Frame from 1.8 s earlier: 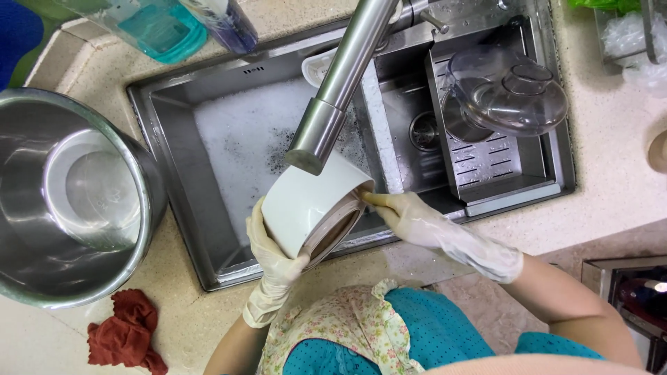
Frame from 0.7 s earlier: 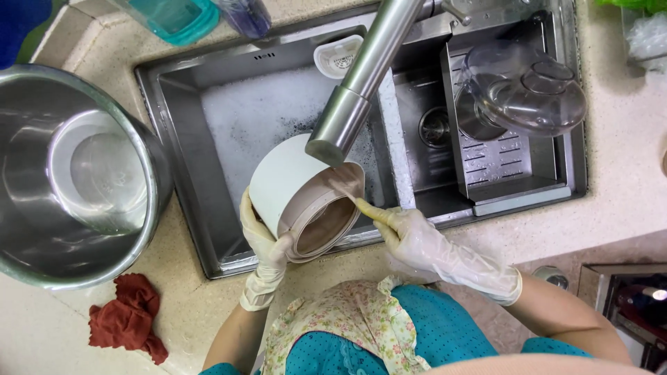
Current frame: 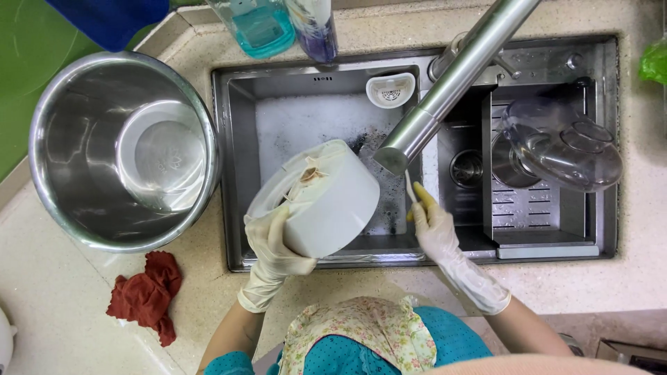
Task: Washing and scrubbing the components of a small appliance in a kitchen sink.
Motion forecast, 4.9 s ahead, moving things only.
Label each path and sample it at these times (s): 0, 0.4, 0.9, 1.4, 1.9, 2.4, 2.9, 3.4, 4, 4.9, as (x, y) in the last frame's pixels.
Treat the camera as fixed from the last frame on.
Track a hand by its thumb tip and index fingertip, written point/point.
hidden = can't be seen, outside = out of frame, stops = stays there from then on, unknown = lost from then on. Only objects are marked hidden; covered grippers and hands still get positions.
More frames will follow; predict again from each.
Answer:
white round appliance housing: (316, 200) (298, 171) (359, 182) (395, 171) (364, 155) (358, 177) (345, 173) (327, 172) (278, 179) (263, 181)
white toothbrush: (411, 190) (454, 111) (375, 118) (464, 136) outside outside (587, 80) stops
left hand: (315, 243)/(280, 206) (308, 222)/(257, 201) (321, 180)/(315, 141) (383, 166)/(382, 110) (325, 134)/(314, 120) (312, 161)/(312, 143) (328, 189)/(294, 146) (332, 224)/(326, 196) (280, 208)/(214, 175) (267, 210)/(210, 181)
right hand: (416, 204)/(419, 184) (467, 107)/(457, 99) (422, 143)/(408, 138) (462, 171)/(462, 126) (656, 103)/(657, 106) (666, 69)/outside (498, 74)/(534, 51) (444, 153)/(460, 121) (381, 201)/(379, 186) (380, 175)/(384, 150)

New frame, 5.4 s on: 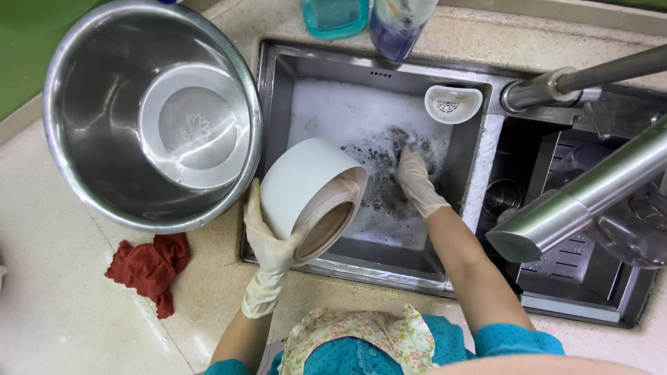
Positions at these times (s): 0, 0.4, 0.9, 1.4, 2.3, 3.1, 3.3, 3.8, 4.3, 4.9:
white round appliance housing: (312, 198) (348, 203) (391, 214) (385, 214) (383, 208) (375, 206) (382, 213) (399, 217) (398, 211) (395, 210)
steel wool scourer: hidden (444, 210) hidden hidden hidden hidden (406, 188) (389, 223) stops
left hand: (304, 224)/(251, 182) (339, 221)/(294, 177) (377, 238)/(351, 191) (373, 237)/(346, 190) (380, 234)/(350, 188) (364, 227)/(338, 179) (358, 234)/(338, 180) (367, 246)/(354, 181) (376, 243)/(361, 184) (375, 241)/(360, 187)
right hand: (393, 159)/(409, 143) (429, 220)/(439, 194) (388, 193)/(396, 175) (391, 191)/(398, 187) (382, 193)/(384, 180) (381, 183)/(391, 176) (392, 195)/(401, 190) (379, 230)/(395, 206) (377, 244)/(384, 199) (379, 244)/(390, 204)

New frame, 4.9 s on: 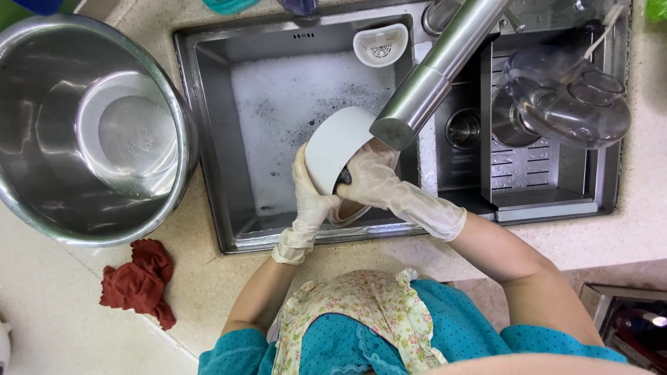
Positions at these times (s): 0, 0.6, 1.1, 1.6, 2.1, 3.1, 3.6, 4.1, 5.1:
white round appliance housing: (349, 159) (347, 161) (337, 166) (322, 171) (317, 174) (347, 168) (345, 170) (359, 178) (354, 173)
steel wool scourer: (344, 177) (345, 179) (357, 155) (406, 167) (386, 184) (334, 146) (396, 151) (368, 173) (356, 149)
left hand: (339, 196)/(308, 147) (341, 194)/(305, 147) (333, 196)/(297, 150) (313, 208)/(276, 167) (302, 210)/(262, 164) (330, 198)/(299, 151) (350, 224)/(301, 184) (310, 167)/(329, 170) (334, 177)/(338, 170)
right hand: (342, 196)/(343, 156) (341, 191)/(344, 136) (350, 167)/(350, 135) (394, 170)/(406, 157) (380, 190)/(378, 174) (330, 158)/(338, 137) (378, 155)/(375, 152) (353, 187)/(362, 152) (351, 157)/(364, 120)

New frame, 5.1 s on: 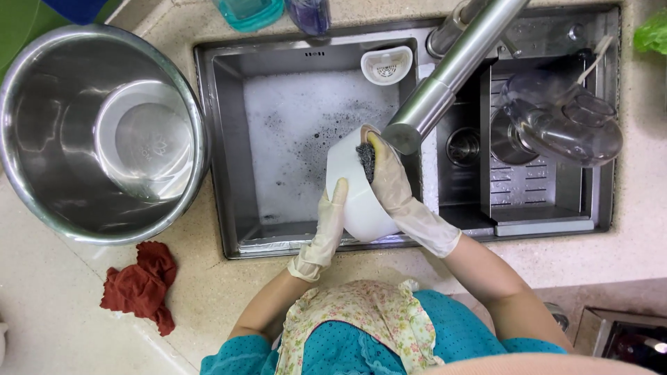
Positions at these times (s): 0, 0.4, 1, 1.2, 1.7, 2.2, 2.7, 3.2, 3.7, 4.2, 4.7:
white round appliance housing: (363, 184) (371, 182) (376, 186) (365, 178) (355, 175) (368, 168) (372, 181) (369, 179) (357, 170) (343, 180) (344, 167)
steel wool scourer: (366, 160) (370, 161) (390, 162) (372, 170) (374, 126) (355, 169) (371, 144) (362, 142) (383, 121) (376, 121) (369, 131)
left hand: (344, 187)/(347, 181) (341, 183)/(348, 177) (345, 186)/(351, 178) (366, 199)/(336, 164) (359, 196)/(338, 170) (351, 196)/(329, 167) (361, 203)/(324, 160) (353, 195)/(323, 154) (346, 184)/(324, 151) (316, 165)/(336, 161) (315, 168)/(331, 157)
right hand: (361, 168)/(375, 133) (358, 171)/(372, 134) (374, 172)/(381, 150) (364, 177)/(375, 138) (357, 150)/(374, 124) (354, 169)/(376, 111) (359, 167)/(373, 112) (350, 158)/(375, 101) (366, 145)/(385, 109) (357, 135)/(358, 127) (350, 150)/(362, 122)

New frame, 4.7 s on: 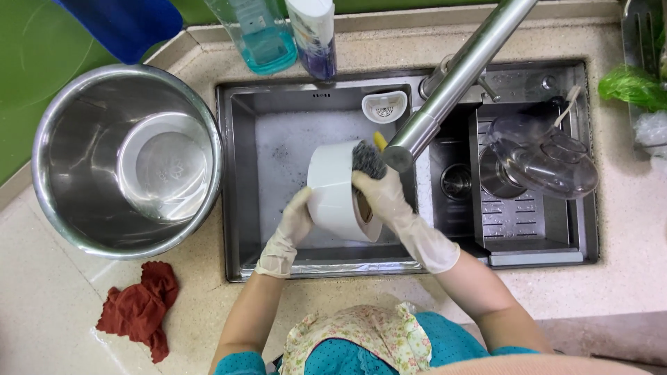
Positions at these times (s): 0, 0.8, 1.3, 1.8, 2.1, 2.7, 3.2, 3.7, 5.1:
white round appliance housing: (344, 192) (333, 186) (335, 189) (335, 182) (336, 183) (336, 184) (334, 172) (329, 165) (322, 171)
steel wool scourer: (368, 159) (353, 175) (370, 149) (369, 154) (362, 157) (356, 180) (368, 159) (347, 170) (335, 203)
left hand: (317, 191)/(332, 183) (295, 188)/(315, 183) (311, 197)/(323, 193) (317, 187)/(323, 182) (306, 187)/(319, 184) (306, 195)/(318, 188) (317, 194)/(326, 192) (297, 183)/(314, 179) (291, 184)/(307, 177)
right hand: (350, 175)/(361, 152) (334, 187)/(340, 175) (356, 159)/(353, 161) (349, 169)/(369, 158) (335, 177)/(341, 169) (339, 186)/(338, 180) (345, 182)/(345, 178) (329, 184)/(334, 173) (327, 222)/(329, 189)

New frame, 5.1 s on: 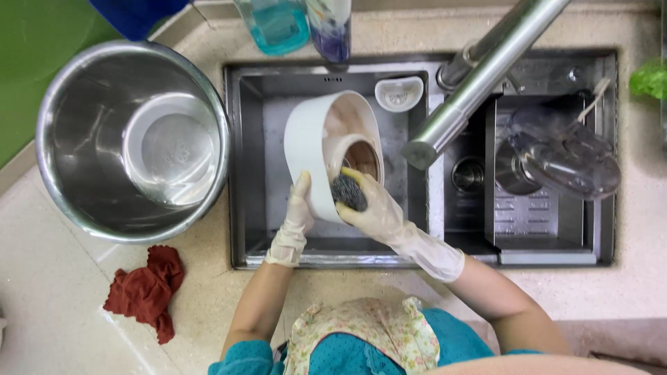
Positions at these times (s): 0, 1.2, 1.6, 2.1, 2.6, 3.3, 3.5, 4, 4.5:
white round appliance housing: (333, 156) (418, 148) (380, 159) (356, 148) (372, 159) (374, 152) (383, 174) (375, 146) (375, 174)
steel wool scourer: (347, 192) (498, 101) (459, 141) (410, 170) hidden hidden hidden hidden hidden
left hand: (301, 168)/(317, 162) (367, 132)/(389, 138) (332, 156)/(355, 164) (347, 151)/(351, 151) (364, 206)/(377, 162) (327, 146)/(354, 151) (325, 159)/(356, 170) (318, 137)/(350, 143) (328, 157)/(355, 165)
right hand: (339, 211)/(341, 177) (472, 109)/(483, 93) (446, 144)/(441, 139) (399, 179)/(413, 160) (395, 140)/(379, 129) (379, 140)/(370, 156) (386, 133)/(373, 127) (385, 137)/(354, 136) (464, 111)/(466, 94)

